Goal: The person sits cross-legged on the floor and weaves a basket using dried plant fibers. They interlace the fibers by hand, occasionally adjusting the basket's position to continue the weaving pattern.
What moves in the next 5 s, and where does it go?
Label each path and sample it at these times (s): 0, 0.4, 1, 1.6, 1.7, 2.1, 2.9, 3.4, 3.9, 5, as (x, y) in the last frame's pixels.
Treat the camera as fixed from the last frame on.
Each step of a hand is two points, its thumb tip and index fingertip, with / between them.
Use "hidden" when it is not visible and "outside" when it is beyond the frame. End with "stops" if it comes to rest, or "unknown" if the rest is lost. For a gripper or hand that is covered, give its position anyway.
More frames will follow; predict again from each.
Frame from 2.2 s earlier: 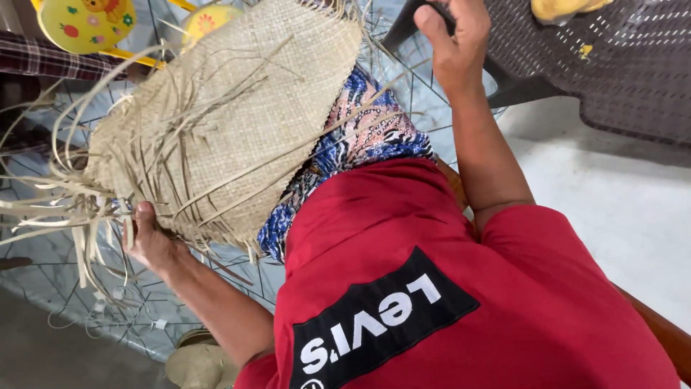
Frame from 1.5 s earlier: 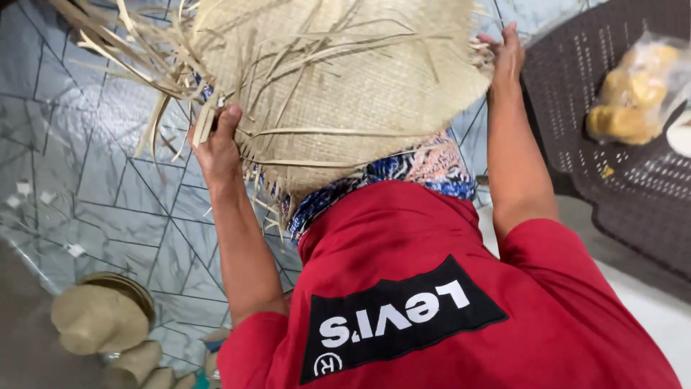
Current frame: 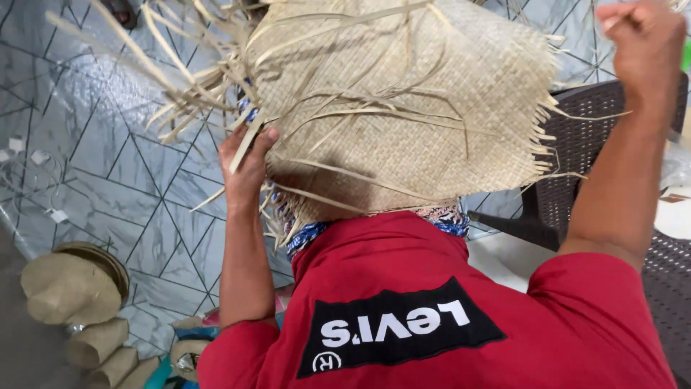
woven straw basket piece with loose fringes: (394, 108) (399, 109) (409, 100) stops
long dried fiber strip: (367, 16) (367, 16) (386, 35) (415, 43) (418, 45) (427, 47) (432, 72) (432, 81) (432, 80) (421, 59)
left hand: (275, 132)/(273, 130) (293, 112)/(294, 115) (292, 165)/(282, 173) (410, 52)/(398, 46) (415, 49)/(404, 48) (423, 35)/(413, 51) (431, 68)/(426, 71) (434, 77)/(429, 80) (425, 77)/(413, 83) (410, 55)/(407, 67)
right hand: (607, 28)/(596, 24) (408, 31)/outside (425, 28)/(430, 29) (434, 30)/(437, 35) (440, 27)/(438, 38) (437, 36)/(445, 38) (444, 71)/(444, 77) (457, 79)/(452, 84) (446, 79)/(440, 88) (436, 51)/(418, 57)

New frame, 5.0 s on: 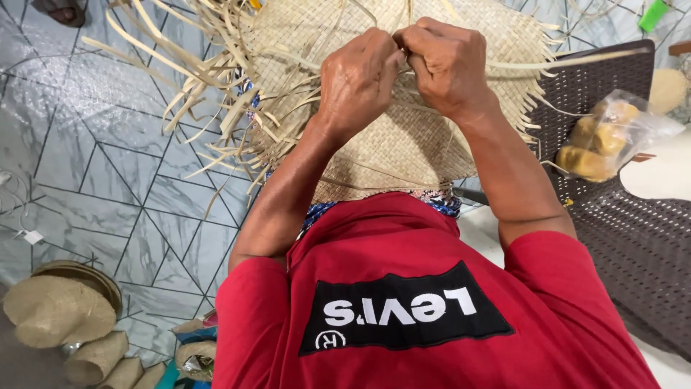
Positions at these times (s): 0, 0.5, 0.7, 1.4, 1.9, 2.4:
long dried fiber strip: (402, 56) (416, 144) (413, 128) (490, 84) (409, 115) (363, 151)
left hand: (389, 50)/(387, 62) (417, 150)/(397, 152) (398, 142)/(371, 148) (458, 96)/(468, 84) (441, 141)/(432, 122) (342, 196)/(333, 181)
right hand: (415, 43)/(397, 50) (418, 145)/(444, 156) (453, 127)/(469, 145) (568, 58)/(549, 53) (414, 155)/(409, 143) (385, 145)/(380, 129)

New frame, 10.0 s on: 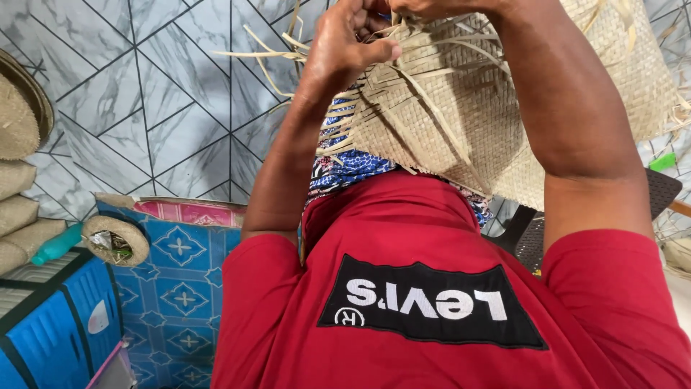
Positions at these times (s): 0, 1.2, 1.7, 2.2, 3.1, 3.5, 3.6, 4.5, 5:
woven straw basket piece with loose fringes: (486, 92) (492, 89) (517, 92) (513, 108) (545, 96) (551, 94) (555, 95) (535, 95) (534, 97)
left hand: (400, 51)/(388, 15) (393, 42)/(384, 20) (392, 43)/(388, 29) (386, 44)/(389, 36) (384, 30)/(389, 34) (401, 25)/(403, 38) (407, 26)/(400, 46) (386, 21)/(388, 20) (392, 16)/(388, 22)

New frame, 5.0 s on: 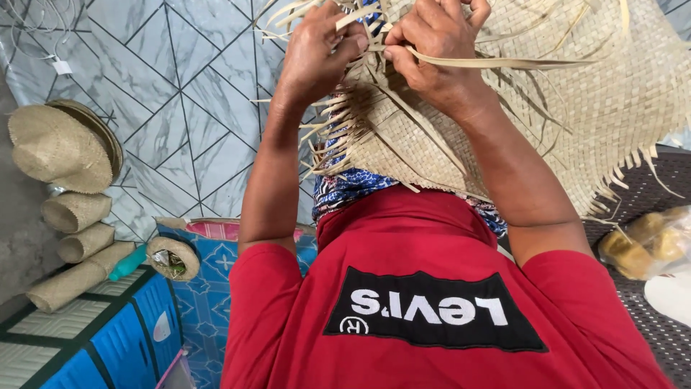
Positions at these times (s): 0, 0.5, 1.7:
left hand: (358, 41)/(356, 46) (342, 50)/(352, 49) (378, 37)/(359, 36)
right hand: (390, 44)/(400, 52) (384, 58)/(382, 52) (380, 58)/(387, 49)

